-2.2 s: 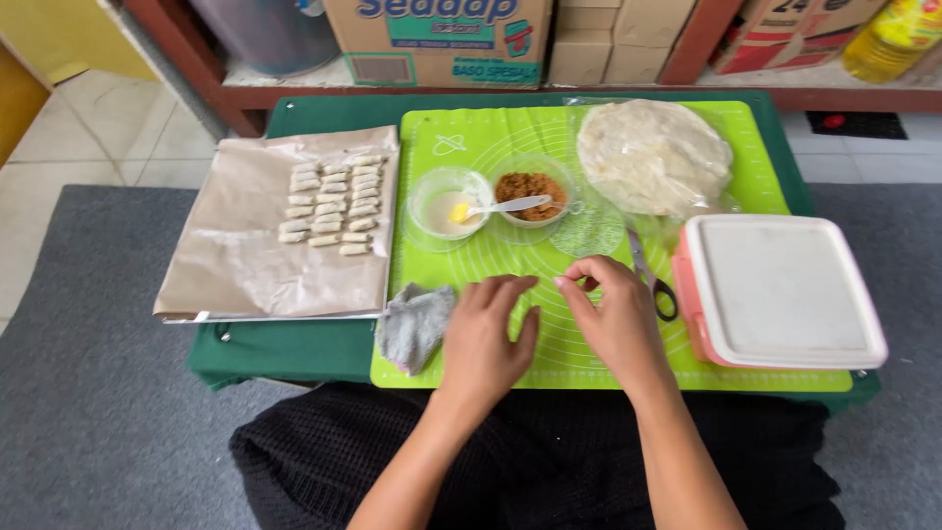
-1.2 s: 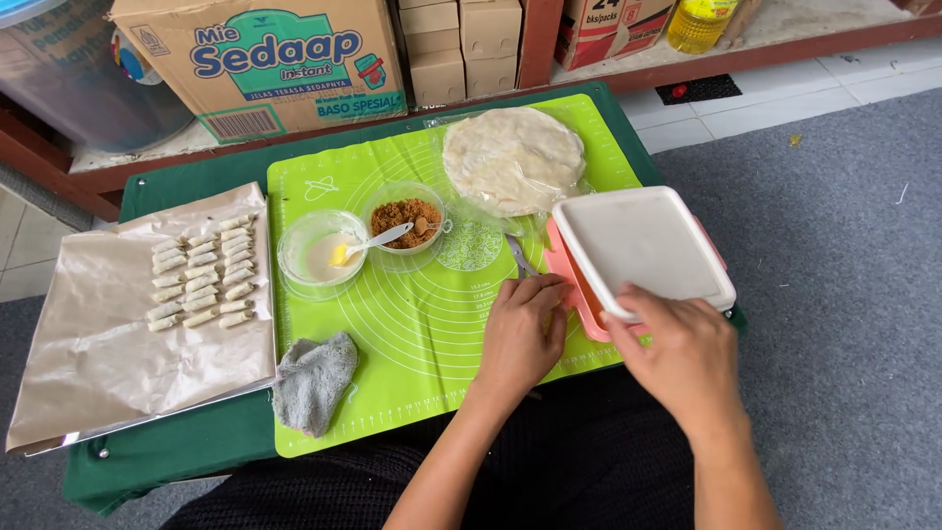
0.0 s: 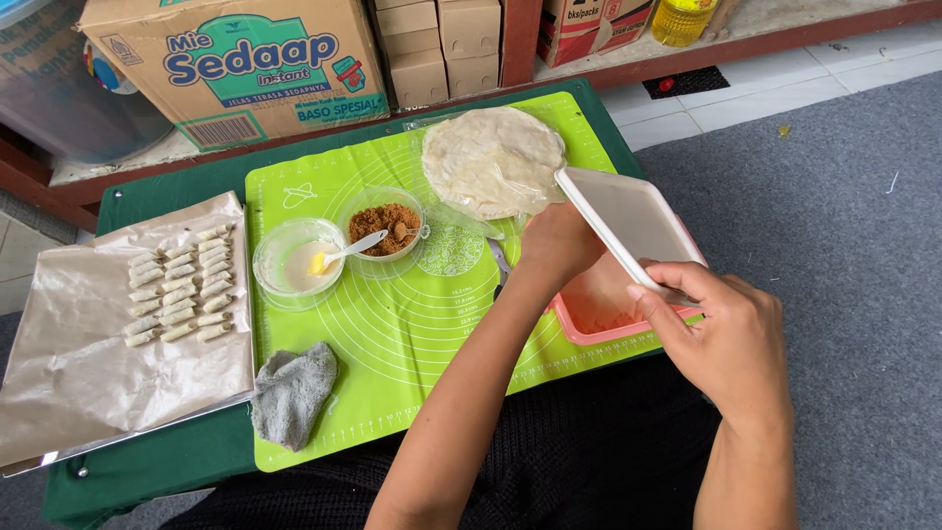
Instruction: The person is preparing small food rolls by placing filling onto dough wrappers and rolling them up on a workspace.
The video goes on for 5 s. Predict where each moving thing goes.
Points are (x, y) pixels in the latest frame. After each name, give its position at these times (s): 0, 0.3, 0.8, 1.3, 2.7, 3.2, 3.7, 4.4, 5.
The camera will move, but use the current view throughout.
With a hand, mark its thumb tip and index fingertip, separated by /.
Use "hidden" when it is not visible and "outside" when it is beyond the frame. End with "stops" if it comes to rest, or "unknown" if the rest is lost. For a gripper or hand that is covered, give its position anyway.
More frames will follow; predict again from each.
white square container lid: (633, 233) (631, 232) (627, 234) (630, 235) (619, 260) stops
small triangular dough wrapper: hidden hidden hidden hidden (428, 318) (404, 298) (408, 320) (410, 321) (401, 318)
left hand: (603, 225)/(597, 222) (585, 221)/(584, 229) (563, 223)/(570, 229) (566, 217)/(570, 216) (411, 306)/(418, 293) (387, 316)/(393, 292) (376, 347)/(391, 323) (390, 349)/(397, 329) (362, 346)/(361, 305)
right hand: (640, 291)/(648, 277) (641, 292)/(647, 276) (634, 296)/(639, 278) (637, 297)/(642, 279) (440, 313)/(434, 288) (437, 297)/(422, 291) (448, 316)/(427, 313) (429, 327)/(425, 306) (404, 333)/(408, 333)

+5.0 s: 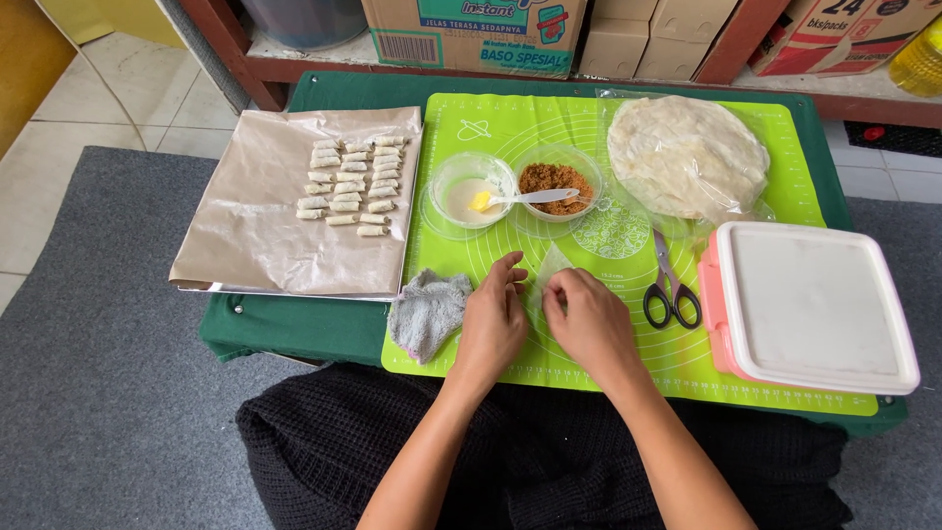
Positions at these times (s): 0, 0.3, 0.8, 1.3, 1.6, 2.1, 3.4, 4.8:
small triangular dough wrapper: (549, 281) (555, 284) (561, 290) (561, 282) (569, 292) stops
left hand: (508, 294)/(518, 254) (533, 281)/(529, 243) (534, 291)/(554, 236) (553, 303)/(559, 295) (552, 289)/(556, 278) (542, 257)/(539, 216) (533, 261)/(537, 215) (533, 262)/(540, 216)
right hand: (546, 296)/(547, 297) (581, 272)/(574, 272) (588, 298)/(595, 273) (587, 295)/(575, 285) (595, 247)/(607, 260) (601, 204)/(598, 211) (599, 203)/(595, 209) (602, 192)/(602, 205)

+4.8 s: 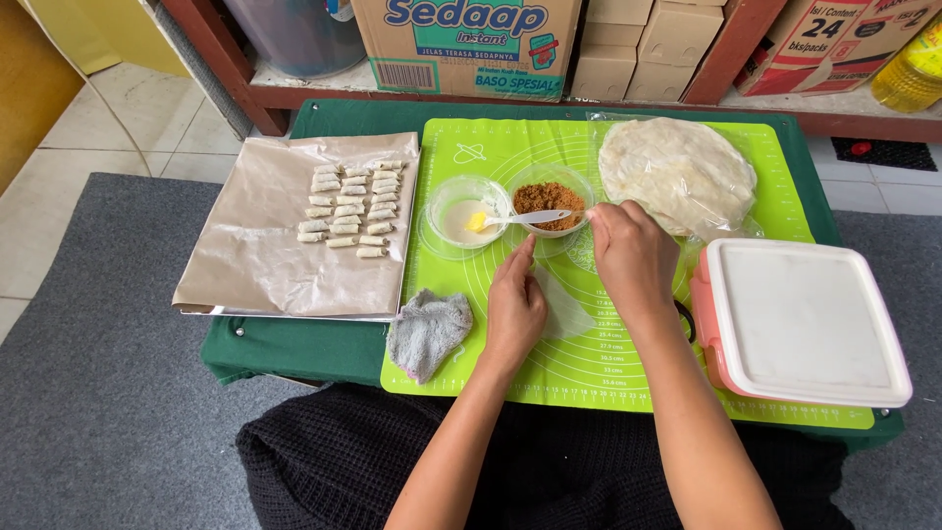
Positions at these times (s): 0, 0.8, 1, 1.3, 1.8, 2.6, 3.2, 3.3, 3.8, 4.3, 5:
small clear plastic spoon: (578, 215) (566, 222) (562, 224) (569, 221) (584, 216) (589, 302) (585, 308) (580, 312) (570, 326) (577, 328) (577, 298)
left hand: (528, 280)/(533, 235) (526, 280)/(530, 235) (526, 280)/(532, 234) (526, 280)/(532, 234) (527, 281)/(533, 235) (523, 317)/(533, 293) (529, 326)/(529, 308) stops
right hand: (593, 211)/(593, 223) (574, 221)/(576, 225) (574, 222)/(573, 227) (586, 222)/(579, 230) (611, 219)/(603, 227) (620, 304)/(610, 309) (608, 305)/(603, 315) (602, 311)/(598, 318) (585, 330)/(590, 340) (605, 319)/(599, 329) (605, 294)/(600, 299)

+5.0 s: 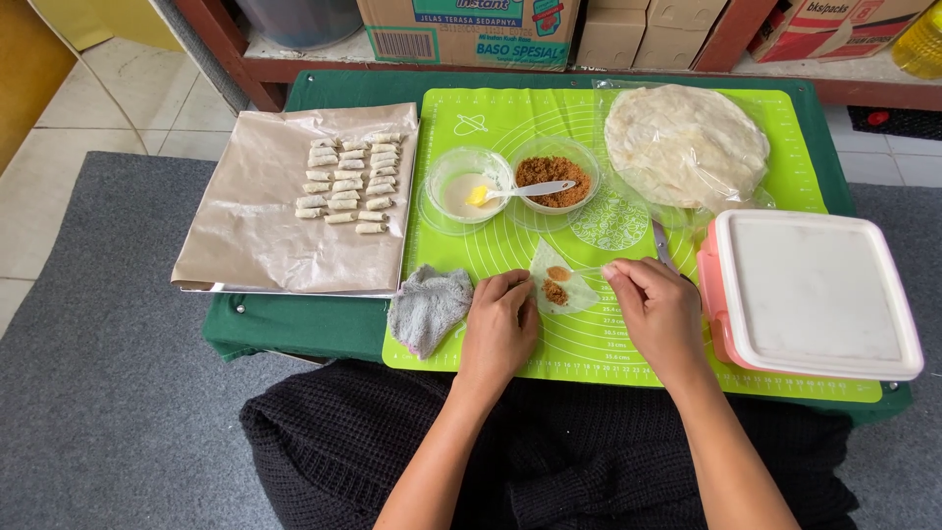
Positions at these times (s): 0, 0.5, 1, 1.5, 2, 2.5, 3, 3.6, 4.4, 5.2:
small clear plastic spoon: (580, 271) (569, 282) (597, 189) (584, 191) stops
pastry brush with yellow head: (523, 191) (523, 191) (523, 191) (523, 191) (523, 191) (523, 191) (523, 191) (523, 191) (503, 182) (531, 185)
left hand: (527, 301)/(532, 286) (527, 302)/(532, 285) (528, 301)/(533, 286) (530, 302)/(535, 282) (534, 311)/(540, 306) (533, 306)/(534, 305) (535, 297)/(531, 297) (533, 310)/(532, 306) (495, 257)/(471, 229) (499, 259)/(465, 233)
right hand: (608, 266)/(603, 271) (592, 281)/(591, 281) (624, 194)/(616, 195) (596, 211)/(615, 196) (576, 315)/(574, 313) (576, 306)/(580, 308) (577, 296)/(577, 298) (579, 303)/(580, 303) (510, 179)/(517, 156) (544, 163)/(547, 159)

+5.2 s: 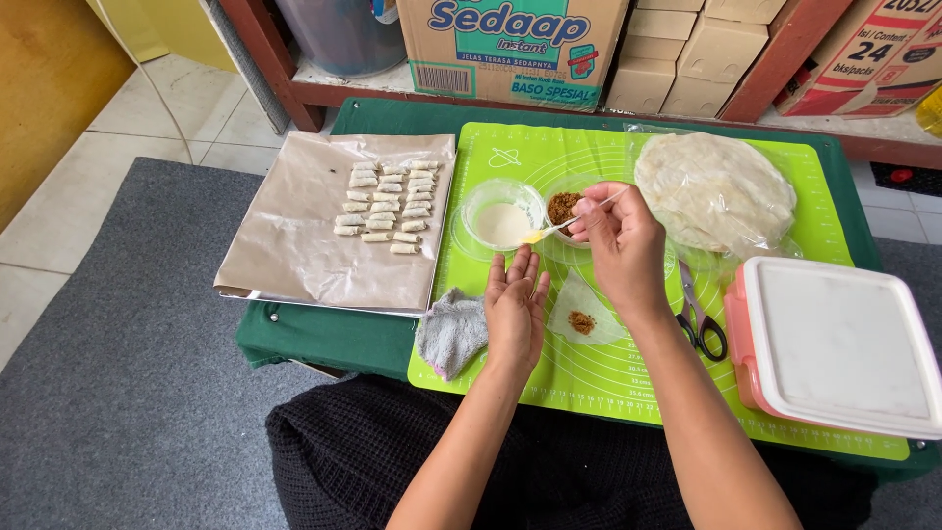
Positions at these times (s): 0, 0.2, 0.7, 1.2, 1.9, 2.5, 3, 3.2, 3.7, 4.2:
pastry brush with yellow head: (571, 221) (572, 206) (578, 215) (621, 220) (640, 258) stops
left hand: (530, 288)/(496, 260) (529, 288)/(496, 260) (528, 290)/(494, 259) (533, 301)/(500, 263) (550, 326)/(555, 282) stops
right hand: (586, 201)/(588, 197) (594, 184)/(596, 187) (608, 188)/(609, 175) (664, 194)/(669, 177) (675, 234)/(674, 225) stops

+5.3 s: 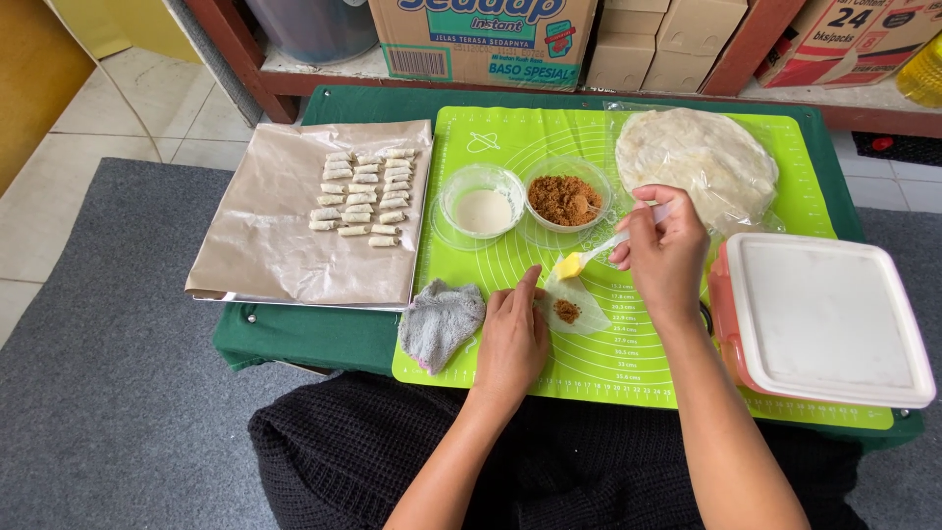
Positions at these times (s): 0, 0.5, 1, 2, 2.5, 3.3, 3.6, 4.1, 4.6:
pastry brush with yellow head: (611, 241) (559, 192) (539, 203) stops
left hand: (534, 314)/(536, 268) (532, 312)/(534, 268) (524, 308)/(527, 271) (530, 313)/(523, 315) (547, 310)/(547, 312) (556, 312)/(564, 300) (556, 316)/(565, 309) stops
right hand: (643, 207)/(639, 196) (606, 170)/(605, 160) (602, 226)/(611, 204) (567, 339)/(566, 333) (566, 339)/(566, 334) (568, 339)/(569, 338) (568, 340)/(570, 332) (571, 336)/(572, 318) (602, 321)/(607, 315)

